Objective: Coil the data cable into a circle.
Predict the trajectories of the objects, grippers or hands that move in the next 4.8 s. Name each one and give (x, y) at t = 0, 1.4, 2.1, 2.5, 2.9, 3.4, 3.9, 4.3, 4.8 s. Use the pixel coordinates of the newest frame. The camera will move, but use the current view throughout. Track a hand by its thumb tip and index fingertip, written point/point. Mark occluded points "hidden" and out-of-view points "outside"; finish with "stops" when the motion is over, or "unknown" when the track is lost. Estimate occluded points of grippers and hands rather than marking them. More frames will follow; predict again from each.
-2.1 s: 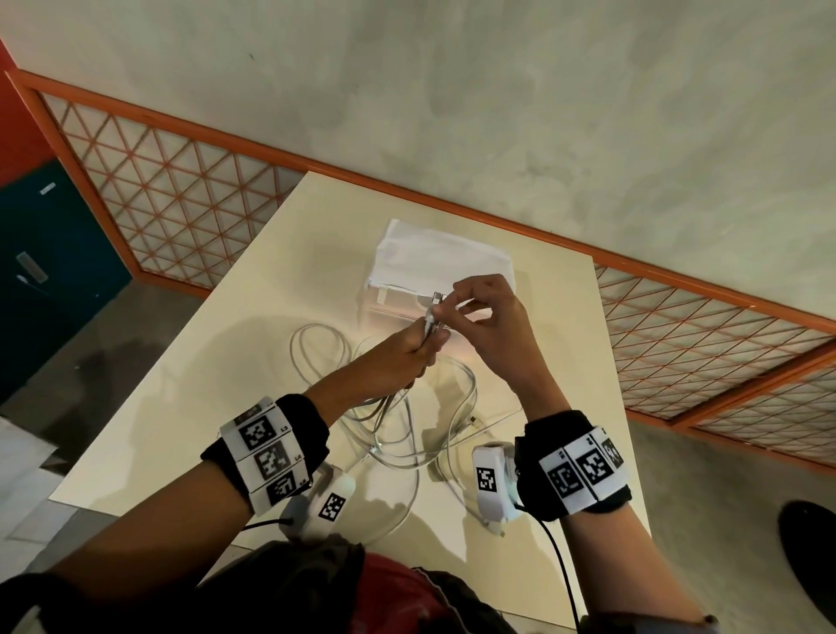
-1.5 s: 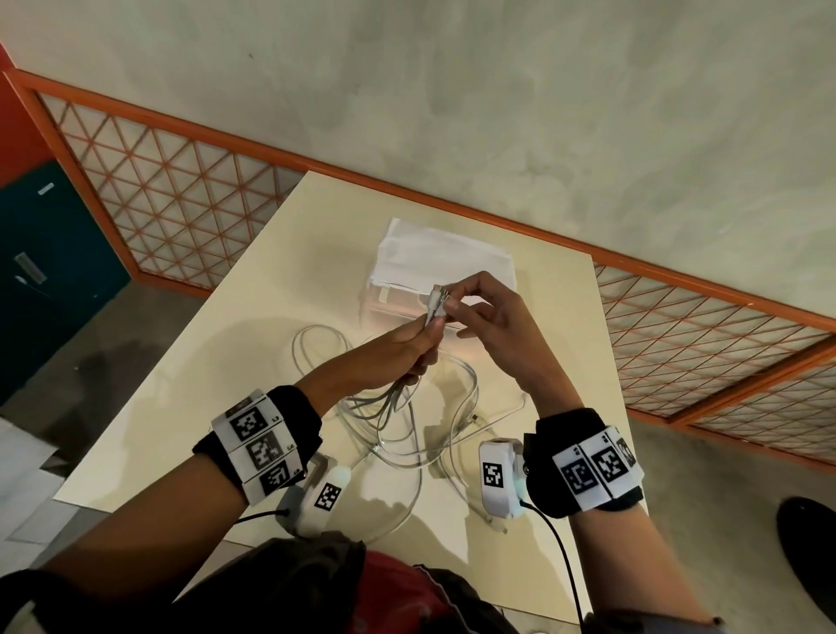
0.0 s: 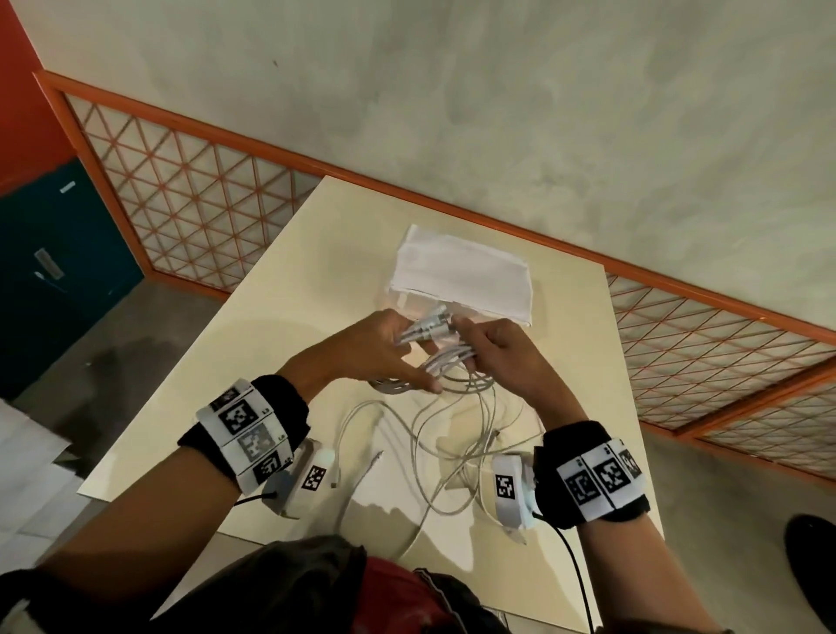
bunch of white data cables: (444, 379) (443, 371) (492, 405) (494, 384) (493, 370) (491, 371) (477, 353) (470, 349) (475, 360)
left hand: (443, 384)/(436, 362) (406, 357)/(390, 342) (495, 309)/(470, 330) (499, 294)/(470, 312) (469, 269)/(448, 287) (485, 283)/(464, 300) (475, 249)/(452, 277) (464, 240)/(438, 274) (447, 246)/(418, 282)
right hand: (455, 313)/(472, 368) (509, 342)/(516, 364) (501, 331)/(477, 352) (523, 356)/(524, 377) (567, 348)/(554, 376) (577, 327)/(564, 350) (522, 388)/(531, 380) (554, 349)/(542, 369) (512, 414)/(505, 374)

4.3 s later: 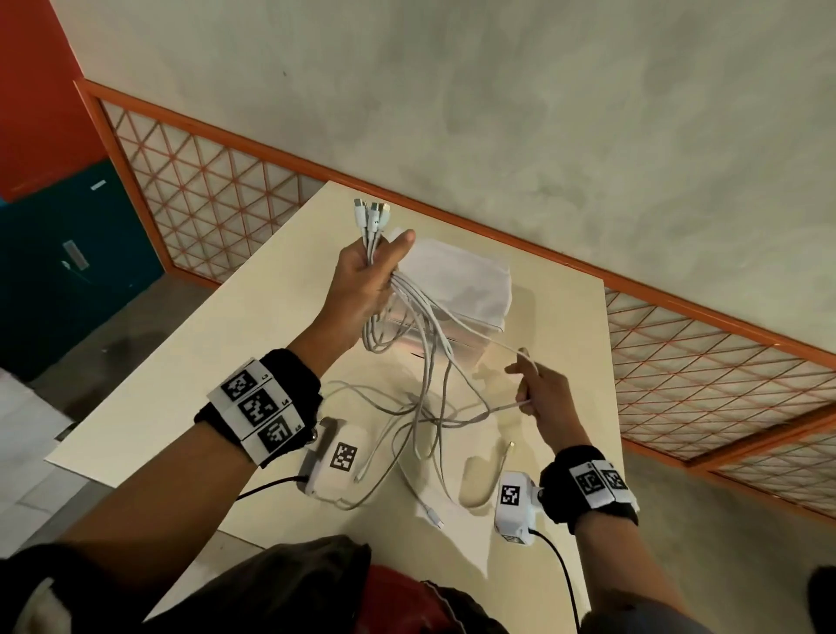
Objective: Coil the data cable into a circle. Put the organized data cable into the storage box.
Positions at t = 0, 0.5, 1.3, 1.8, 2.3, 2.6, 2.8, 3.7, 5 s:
bunch of white data cables: (423, 346) (414, 354) (417, 337) (401, 358) (411, 397) (398, 366) (395, 359) (383, 347) (407, 401)
left hand: (409, 234)/(379, 266) (394, 241)/(358, 273) (348, 261)/(327, 292) (335, 316)/(327, 335) (404, 312)/(393, 327) (386, 260)/(363, 288) (383, 258)/(364, 284) (361, 246)/(337, 270) (370, 261)/(346, 297)
right hand: (519, 355)/(506, 374) (470, 418)/(470, 377) (443, 381)/(452, 391) (448, 348)/(471, 383) (429, 332)/(429, 365) (435, 367)/(434, 370) (447, 339)/(430, 350) (493, 373)/(492, 376) (497, 391)/(485, 381)

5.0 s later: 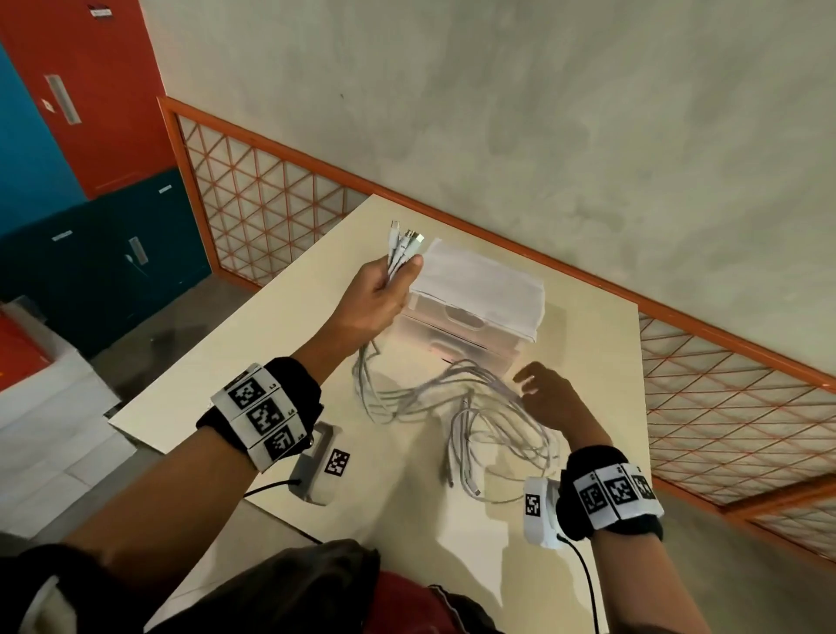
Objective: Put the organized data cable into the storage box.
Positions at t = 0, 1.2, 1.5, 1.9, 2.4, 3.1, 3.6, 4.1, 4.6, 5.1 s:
bunch of white data cables: (444, 390) (451, 364) (477, 311) (457, 299) (432, 313) (425, 325) (425, 327) (428, 331) (413, 310) (395, 296)
left hand: (418, 258)/(395, 289) (431, 298)/(419, 356) (422, 246)/(407, 286) (410, 252)/(408, 284) (425, 262)/(436, 294) (443, 290)/(435, 318) (455, 302)/(435, 331) (462, 316)/(441, 348) (431, 258)/(425, 296) (404, 229)/(406, 259)
right hand: (526, 397)/(514, 387) (442, 308)/(457, 342) (479, 270)/(477, 310) (473, 279)/(465, 317) (445, 277)/(429, 304) (460, 278)/(452, 296) (462, 246)/(453, 286) (446, 271)/(453, 284) (412, 270)/(411, 311) (388, 291)/(380, 329)

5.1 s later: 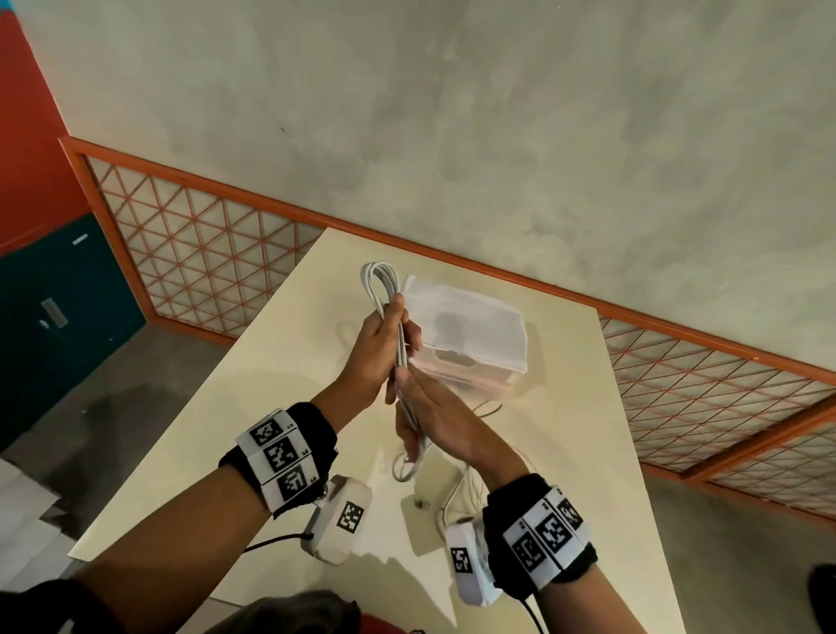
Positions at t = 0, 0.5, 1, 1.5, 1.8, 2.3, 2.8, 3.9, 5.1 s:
bunch of white data cables: (402, 366) (388, 376) (439, 386) (440, 394) (441, 398) (429, 397) (424, 411) (427, 377) (416, 381)
left hand: (398, 292)/(407, 324) (380, 274)/(385, 307) (456, 329)/(444, 368) (468, 342)/(472, 402) (469, 353)/(477, 403) (457, 371)/(452, 399) (427, 346)/(435, 424) (431, 367)/(416, 403) (446, 361)/(449, 381)
right hand: (398, 367)/(391, 404) (426, 414)/(451, 465) (452, 376)/(477, 365) (445, 386)/(466, 370) (443, 395)/(466, 376) (470, 391)/(491, 418) (473, 362)/(503, 405) (495, 346)/(472, 359) (441, 327)/(430, 361)

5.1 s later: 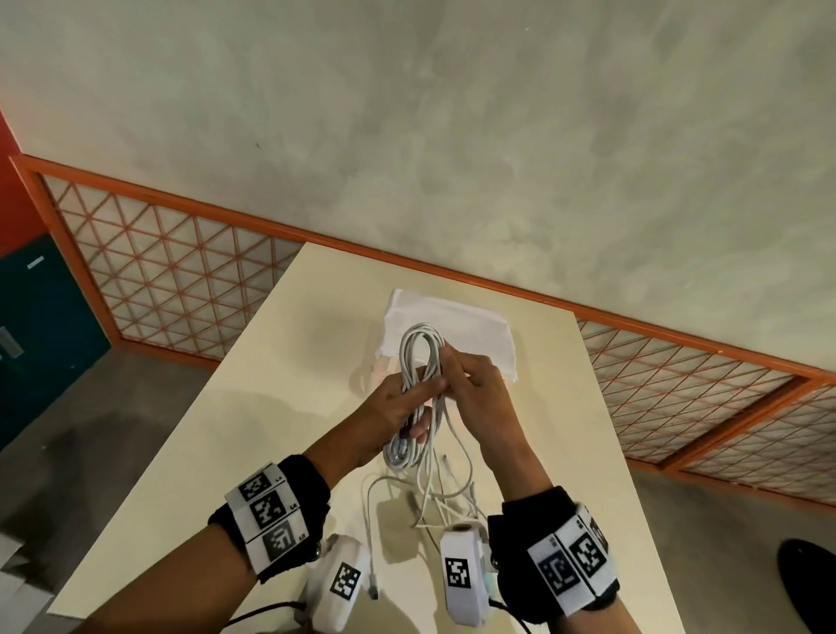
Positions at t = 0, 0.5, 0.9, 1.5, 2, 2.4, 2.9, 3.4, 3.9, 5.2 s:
bunch of white data cables: (418, 399) (428, 411) (415, 377) (406, 349) (379, 348) (404, 351) (440, 374) (442, 398) (428, 410) (427, 423)
left hand: (447, 377)/(450, 397) (463, 401)/(454, 422) (440, 344)/(452, 376) (414, 309)/(421, 330) (367, 297)/(370, 315) (419, 304)/(421, 324) (461, 340)/(464, 365) (477, 375)/(462, 419) (461, 393)/(450, 415) (460, 415)/(443, 428)
right hand: (440, 344)/(430, 377) (451, 343)/(440, 331) (427, 418)/(425, 414) (401, 395)/(394, 356) (416, 422)/(401, 373) (455, 408)/(451, 400) (455, 399)/(491, 360) (440, 418)/(487, 368) (487, 385)/(509, 422) (479, 377)/(493, 370)

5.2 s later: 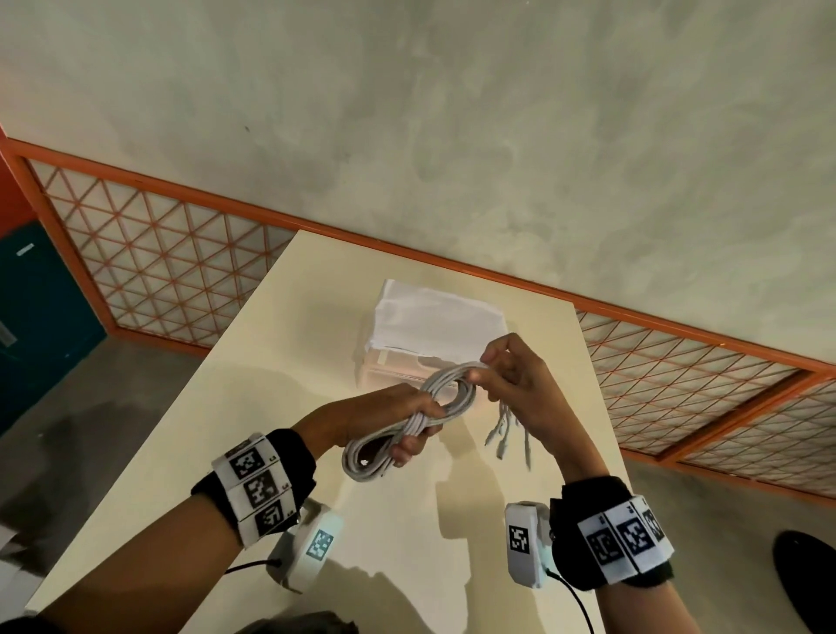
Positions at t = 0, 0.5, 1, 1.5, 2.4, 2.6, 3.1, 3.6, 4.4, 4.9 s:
bunch of white data cables: (411, 421) (425, 392) (421, 404) (418, 408) (430, 413) (434, 419) (428, 419) (423, 432) (431, 443) (440, 470)
left hand: (447, 413)/(428, 427) (446, 375)/(437, 404) (441, 385)/(443, 373) (437, 392)/(451, 394) (449, 397)/(460, 393) (456, 405)/(466, 395) (444, 392)/(458, 361) (430, 344)/(432, 367) (445, 355)/(445, 380) (454, 380)/(438, 401)
right hand: (467, 373)/(482, 366) (474, 352)/(451, 384) (450, 393)/(440, 379) (442, 388)/(453, 380) (400, 436)/(396, 419) (401, 445)/(392, 437) (401, 438)/(422, 445) (401, 463)/(430, 463) (410, 472)/(414, 472) (408, 475)/(424, 490)

